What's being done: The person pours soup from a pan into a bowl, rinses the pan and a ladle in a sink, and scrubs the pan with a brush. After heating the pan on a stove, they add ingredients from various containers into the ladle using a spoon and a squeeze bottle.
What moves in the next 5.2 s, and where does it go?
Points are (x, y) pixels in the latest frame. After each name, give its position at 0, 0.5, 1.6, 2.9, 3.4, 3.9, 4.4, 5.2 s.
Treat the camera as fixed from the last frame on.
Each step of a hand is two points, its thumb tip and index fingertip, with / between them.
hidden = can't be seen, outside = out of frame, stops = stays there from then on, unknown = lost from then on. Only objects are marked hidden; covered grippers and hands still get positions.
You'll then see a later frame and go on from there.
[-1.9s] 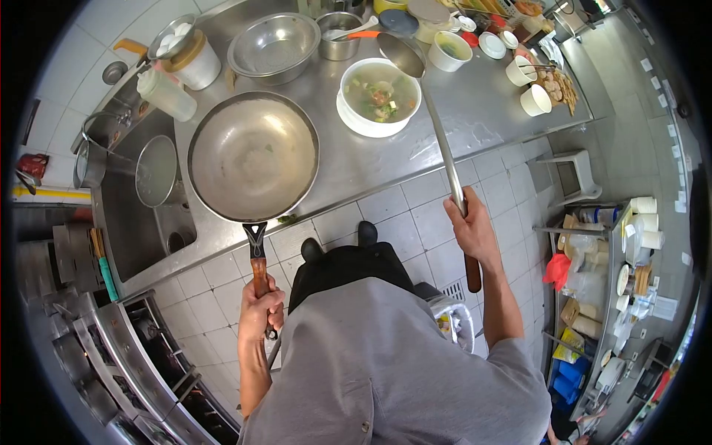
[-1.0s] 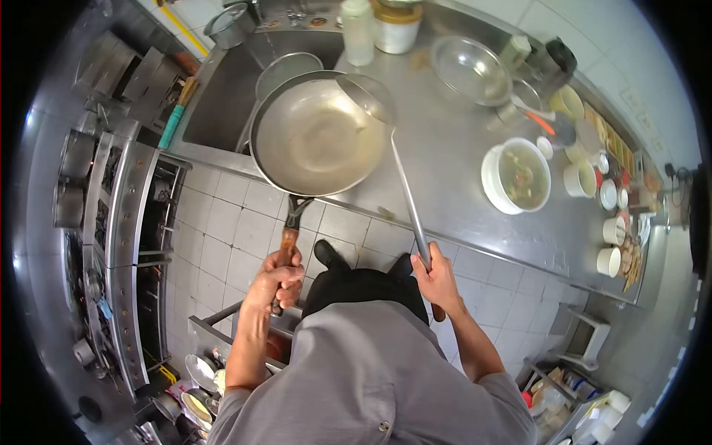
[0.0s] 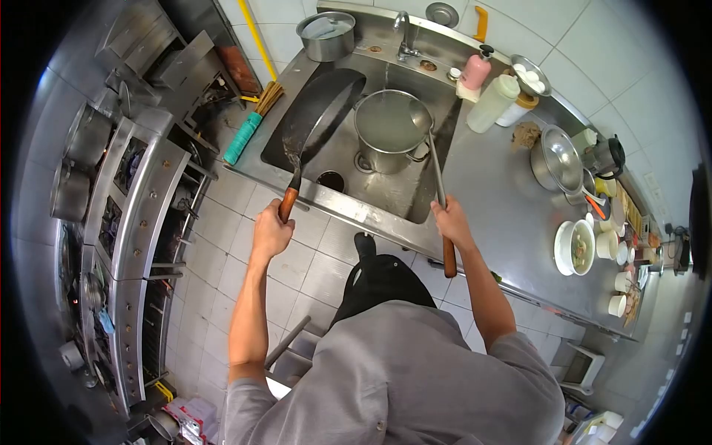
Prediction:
frying pan with wooden handle: (322, 115) (320, 95) (340, 102) (392, 110) stops
long steel ladle with wooden handle: (436, 172) (387, 155) (391, 105) (396, 106) (399, 117) (424, 112) (400, 121) (471, 206)
bamboo brush with teal handle: (251, 125) (251, 125) (251, 125) (254, 119) (257, 116) (257, 127) (266, 129) (378, 142)
left hand: (290, 223)/(284, 211) (310, 169)/(304, 166) (295, 165)/(290, 164) (242, 148)/(236, 134) (244, 143)/(235, 131) (250, 147)/(241, 142) (257, 147)/(257, 148) (368, 167)/(368, 162)
right hand: (434, 203)/(439, 210) (393, 187)/(393, 186) (367, 117)/(369, 120) (403, 109)/(382, 104) (383, 135)/(398, 120) (411, 120)/(408, 118) (389, 145)/(403, 129) (368, 181)/(390, 165)

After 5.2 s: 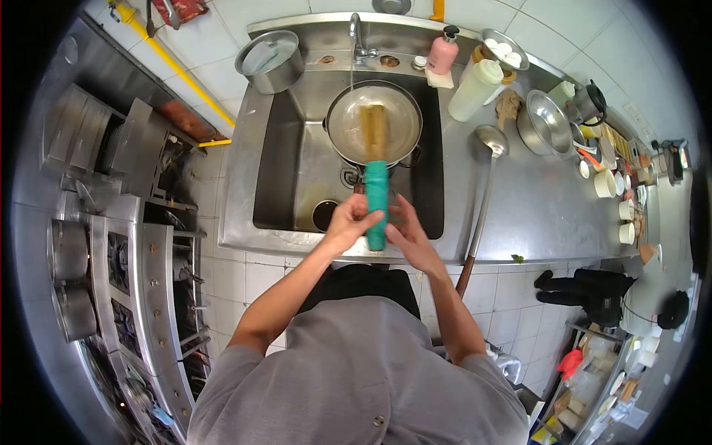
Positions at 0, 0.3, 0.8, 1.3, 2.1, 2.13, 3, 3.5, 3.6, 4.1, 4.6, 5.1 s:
frying pan with wooden handle: (374, 125) (374, 126) (367, 127) (360, 122) (359, 123) (360, 123) (361, 124) (364, 123) (363, 124) (337, 100) (352, 123) (324, 128)
long steel ladle with wooden handle: (484, 206) (484, 206) (484, 206) (484, 206) (484, 206) (484, 206) (484, 206) (484, 206) (484, 206) (478, 191) (449, 161) (375, 114)
bamboo brush with teal handle: (376, 176) (374, 145) (358, 125) (344, 139) (374, 147) (387, 144) (426, 123) (508, 203) stops
left hand: (380, 213)/(377, 205) (364, 207)/(359, 204) (355, 200)/(353, 203) (344, 194)/(340, 197) (347, 195)/(341, 198) (347, 195)/(341, 198) (345, 199)/(343, 203) (349, 196)/(345, 197) (352, 198)/(345, 196) (341, 206)/(335, 202) (363, 204)/(352, 205) (339, 228)/(336, 230)
right hand: (385, 228)/(399, 199) (388, 177)/(395, 157) (376, 143)/(373, 123) (356, 141)/(354, 136) (389, 149)/(377, 136) (396, 142)/(384, 128) (445, 156)/(453, 131) (479, 235)/(500, 224) (474, 236)/(496, 224) (473, 233)/(479, 226) (448, 214)/(450, 210) (394, 138)/(379, 140)

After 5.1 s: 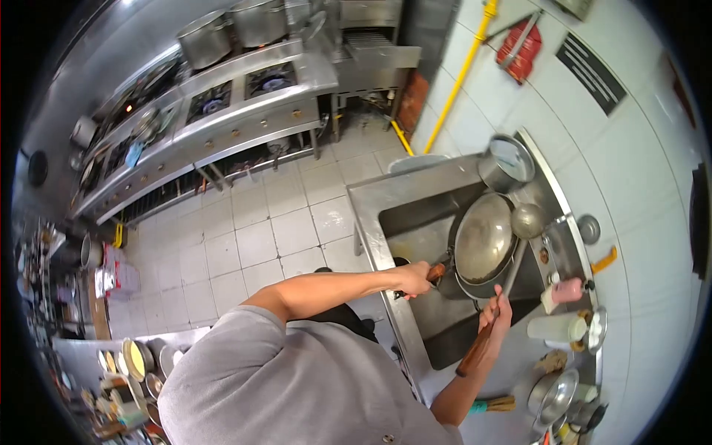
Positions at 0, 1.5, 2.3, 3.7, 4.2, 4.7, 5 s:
frying pan with wooden handle: (483, 239) (156, 213) (136, 218) (165, 58) stops
long steel ladle with wooden handle: (512, 273) (215, 179) (163, 141) (194, 23) (193, 15) (186, 34) (195, 56)
left hand: (423, 291)/(419, 289) (179, 247)/(181, 247) (152, 243)/(151, 244) (157, 83)/(158, 84) stops
right hand: (505, 296)/(498, 287) (229, 186)/(233, 182) (164, 144)/(170, 142) (192, 21)/(194, 20) (192, 12)/(191, 15) (185, 29)/(181, 35) (190, 54)/(190, 57)

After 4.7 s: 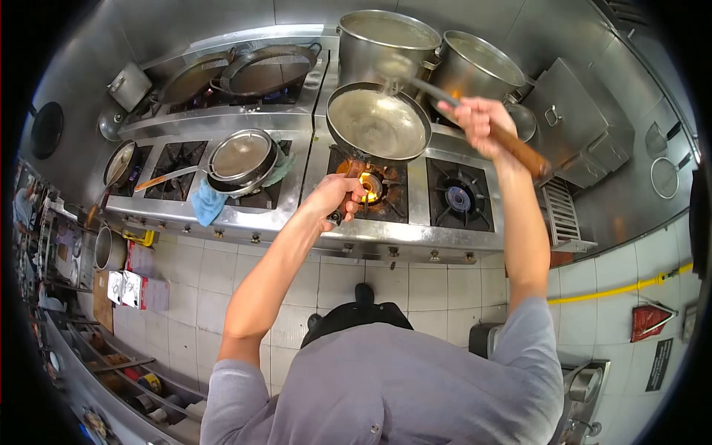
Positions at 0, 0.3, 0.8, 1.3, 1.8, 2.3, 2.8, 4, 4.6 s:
frying pan with wooden handle: (378, 125) (375, 130) (377, 125) (379, 120) (385, 118) (384, 122) (384, 116) (382, 126) (373, 174)
long steel ladle with wooden handle: (447, 100) (434, 158) (455, 61) (419, 44) (448, 38) (453, 148) (458, 61) (457, 71) (433, 195)
left hand: (361, 191)/(357, 187) (358, 196)/(355, 191) (369, 188)/(365, 182) (375, 185)/(371, 180) (372, 180)/(368, 177) (371, 184)/(367, 181) (383, 179)/(379, 173) (372, 195)/(369, 189) (363, 240)/(361, 235)
right hand: (464, 99)/(447, 102) (448, 173)/(440, 171) (464, 83)/(460, 71) (422, 35)/(428, 37) (458, 32)/(442, 39) (465, 155)/(455, 156) (467, 80)/(464, 71) (471, 70)/(453, 74) (438, 221)/(437, 204)

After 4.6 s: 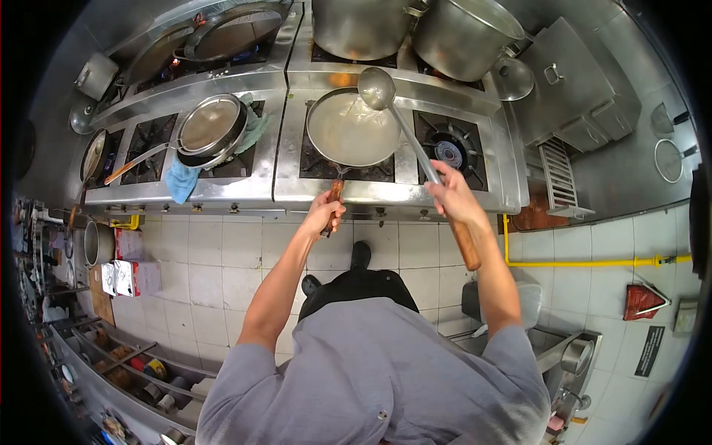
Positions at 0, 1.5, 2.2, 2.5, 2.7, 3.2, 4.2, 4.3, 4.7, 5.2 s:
long steel ladle with wooden handle: (421, 156) (396, 368) (353, 411) (392, 426) (425, 439) (462, 438) outside outside (397, 421) (326, 358)
left hand: (342, 206)/(340, 201) (336, 209)/(330, 209) (334, 207)/(330, 209) (345, 263)/(343, 263) (368, 326)/(366, 323) (471, 377)/(471, 374) (564, 391)/(562, 394) (567, 391)/(565, 394) (559, 402)/(558, 395) (526, 418)/(533, 413)
right hand: (426, 186)/(424, 166) (368, 384)/(369, 385) (330, 407)/(329, 408) (365, 420)/(366, 421) (401, 434)/(398, 437) (446, 438)/(441, 439) (419, 436)/(414, 435) (420, 435)/(414, 434) (394, 409)/(387, 407) (338, 348)/(338, 342)

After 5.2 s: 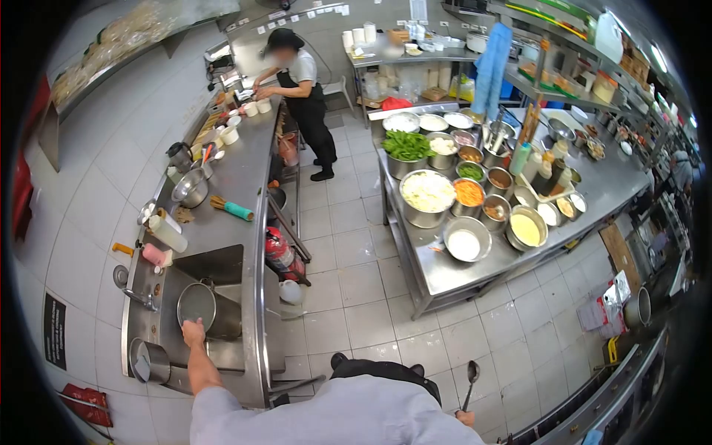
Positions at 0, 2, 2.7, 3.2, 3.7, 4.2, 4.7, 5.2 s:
long steel ladle with wooden handle: (467, 397) (511, 404) (504, 400) (581, 356) (619, 282) (625, 247) (627, 238) (629, 225)
left hand: (202, 324)/(193, 324) (479, 85)/(476, 88) (557, 159)/(554, 155) (582, 207)/(580, 195) (591, 188)/(587, 188) (581, 186)/(578, 190) (575, 191)/(573, 193) (572, 187)/(572, 187)
right hand: (459, 412)/(458, 417) (502, 402)/(499, 402) (498, 397)/(493, 399) (574, 364)/(574, 367) (612, 299)/(613, 302) (624, 264)/(626, 266) (629, 259)/(630, 262) (635, 247)/(632, 247)

